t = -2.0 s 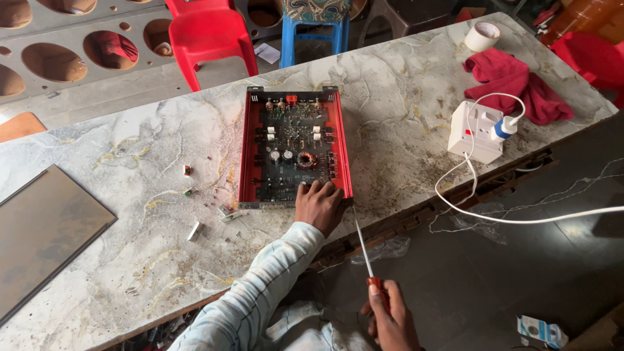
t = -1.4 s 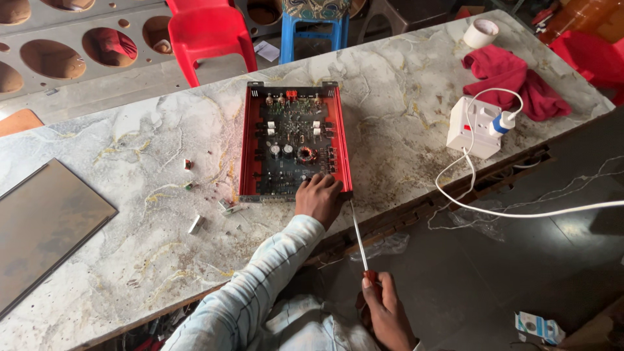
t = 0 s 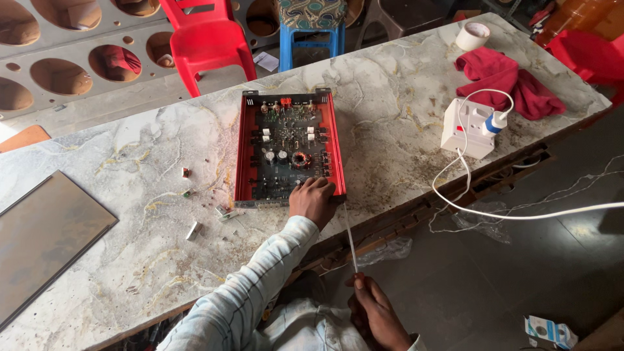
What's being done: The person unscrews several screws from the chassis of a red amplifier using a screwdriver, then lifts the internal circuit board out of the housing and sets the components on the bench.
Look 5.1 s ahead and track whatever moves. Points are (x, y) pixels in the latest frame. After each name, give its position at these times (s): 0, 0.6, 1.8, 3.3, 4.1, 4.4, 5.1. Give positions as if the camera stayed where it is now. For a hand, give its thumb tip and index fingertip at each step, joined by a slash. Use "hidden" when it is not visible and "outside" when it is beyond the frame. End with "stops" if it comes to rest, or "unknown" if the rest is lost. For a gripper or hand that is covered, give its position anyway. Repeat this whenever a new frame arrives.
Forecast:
red-handled screwdriver: (356, 270) (356, 270) (370, 260) (366, 266) (362, 275) (367, 264) (358, 260)
left hand: (343, 199)/(331, 197) (340, 199)/(329, 197) (338, 195)/(331, 189) (334, 152)/(329, 153) (333, 157)/(329, 158) (332, 160)/(328, 159) (340, 157)/(328, 159)
right hand: (360, 276)/(345, 286) (360, 274)/(346, 284) (370, 268)/(372, 272) (369, 278)/(373, 272) (380, 281)/(363, 283) (372, 276)/(381, 266) (353, 273)/(363, 266)

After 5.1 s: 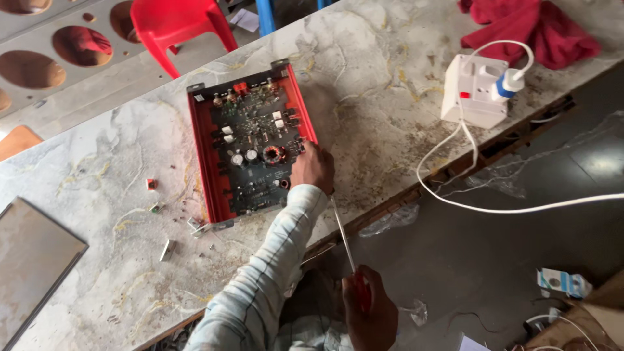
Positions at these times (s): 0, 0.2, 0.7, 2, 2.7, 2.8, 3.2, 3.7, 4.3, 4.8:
red-handled screwdriver: (353, 266) (359, 271) (380, 268) (371, 256) (368, 266) (366, 265) (361, 276) (367, 270) (391, 268) (398, 272)
left hand: (325, 152)/(313, 154) (326, 154)/(313, 155) (329, 153)/(318, 154) (329, 154)/(316, 155) (328, 196)/(331, 186) (329, 197)/(331, 186) (330, 194)/(328, 188) (328, 195)/(331, 188) (346, 202)/(345, 194) (341, 200)/(342, 193)
right hand: (347, 283)/(360, 272) (373, 273)/(351, 281) (408, 274)/(388, 272) (373, 274)/(379, 261) (372, 285)/(373, 276) (371, 287)/(370, 278) (368, 296)/(371, 283) (373, 291)/(373, 280) (394, 286)/(390, 276) (401, 290)/(395, 282)

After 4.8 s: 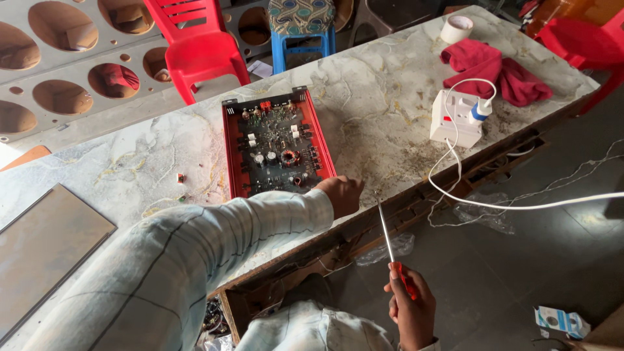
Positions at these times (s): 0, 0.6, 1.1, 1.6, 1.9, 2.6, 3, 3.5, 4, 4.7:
red-handled screwdriver: (392, 257) (411, 274) (444, 268) (386, 227) (392, 185) (306, 64) (302, 69) (303, 72) (306, 78) (309, 78)
red amplifier chassis with circuit board: (276, 148) (278, 151) (273, 161) (273, 161) (273, 161) (291, 170) stops
left hand: (343, 199)/(343, 193) (255, 191)/(245, 188) (214, 239)/(213, 231) (322, 302)/(334, 290) (346, 224)/(354, 211) (294, 128)/(300, 105) (295, 133)/(304, 113) (297, 133)/(306, 114) (301, 132)/(307, 114) (304, 133)/(308, 116)
right hand: (394, 271)/(390, 267) (419, 284)/(416, 279) (448, 295)/(445, 279) (396, 261)/(389, 246) (400, 201)/(408, 196) (317, 16)/(315, 43) (311, 30)/(311, 47) (312, 34)/(313, 51) (323, 43)/(321, 60) (328, 44)/(324, 59)

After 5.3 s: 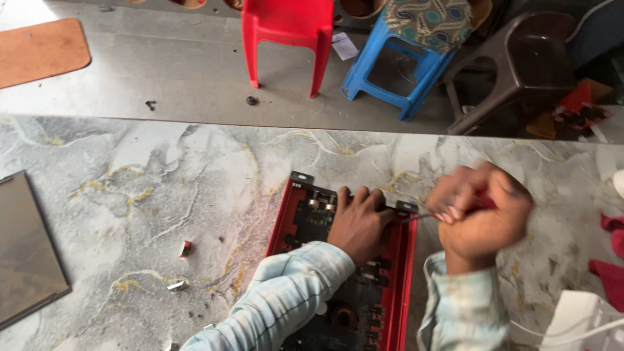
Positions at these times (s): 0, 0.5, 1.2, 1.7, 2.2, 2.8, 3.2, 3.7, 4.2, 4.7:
red-handled screwdriver: (450, 210) (443, 202) (460, 224) (444, 211) (456, 225) (442, 220) (450, 234) (488, 258) outside outside
red amplifier chassis with circuit board: (339, 283) (334, 280) (334, 289) (328, 300) (331, 303) (332, 306) (340, 307) (336, 307) (333, 328) (333, 328)
left hand: (385, 231)/(393, 217) (385, 233)/(396, 220) (385, 238)/(395, 224) (381, 246)/(391, 228) (382, 257)/(391, 230) (381, 250)/(391, 231) (389, 252)/(399, 232) (388, 244)/(397, 239) (384, 227)/(383, 218) (168, 333)/(158, 331)
right hand: (519, 175)/(473, 202) (486, 166)/(455, 192) (543, 206)/(490, 203) (521, 175)/(475, 184) (564, 192)/(498, 198) (533, 179)/(499, 187) (538, 202)/(501, 205) (617, 265)/(557, 244) outside outside

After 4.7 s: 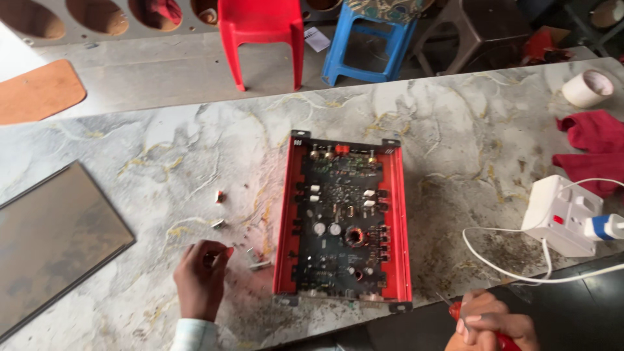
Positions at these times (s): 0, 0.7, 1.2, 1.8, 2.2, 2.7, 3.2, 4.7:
red-handled screwdriver: (466, 316) (429, 225) (424, 199) (311, 246) (311, 243) (319, 251) (271, 235) (268, 227)
red amplifier chassis with circuit board: (343, 218) (343, 218) (342, 192) (339, 202) (339, 200) (341, 201) (347, 200) (350, 213)
left hand: (228, 249)/(221, 249) (265, 268)/(258, 289) (299, 260)/(270, 268) (294, 248)/(276, 244) (292, 253)/(276, 243) (293, 255)/(274, 244) (291, 260)/(275, 252) (294, 264)/(284, 258)
right hand: (476, 326)/(472, 317) (437, 235)/(447, 221) (421, 224)/(426, 197) (347, 263)/(360, 248) (350, 251)/(366, 236) (356, 255)/(364, 255) (284, 219)/(281, 224) (270, 214)/(268, 239)

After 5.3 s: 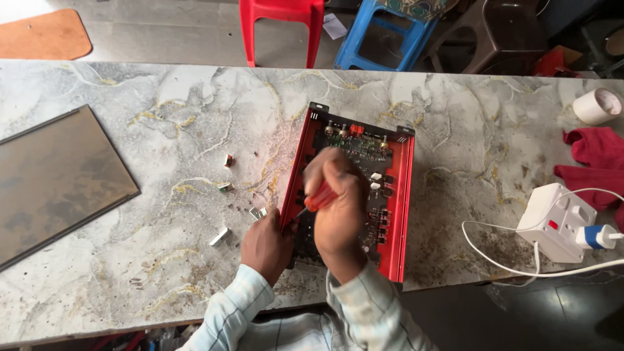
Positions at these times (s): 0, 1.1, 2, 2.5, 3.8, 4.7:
red-handled screwdriver: (317, 200) (297, 216) (295, 209) (288, 228) (426, 223) (426, 236)
red amplifier chassis with circuit board: (351, 191) (346, 212) (352, 206) (353, 204) (346, 191) (346, 202)
left hand: (294, 223)/(281, 220) (286, 249)/(265, 240) (326, 238)/(339, 220) (335, 228)/(349, 211) (270, 260)/(279, 248) (276, 260)/(277, 244)
right hand: (330, 167)/(317, 193) (332, 178)/(312, 180) (271, 201)/(281, 172) (271, 222)/(269, 176) (424, 241)/(428, 229) (399, 290)/(398, 277)

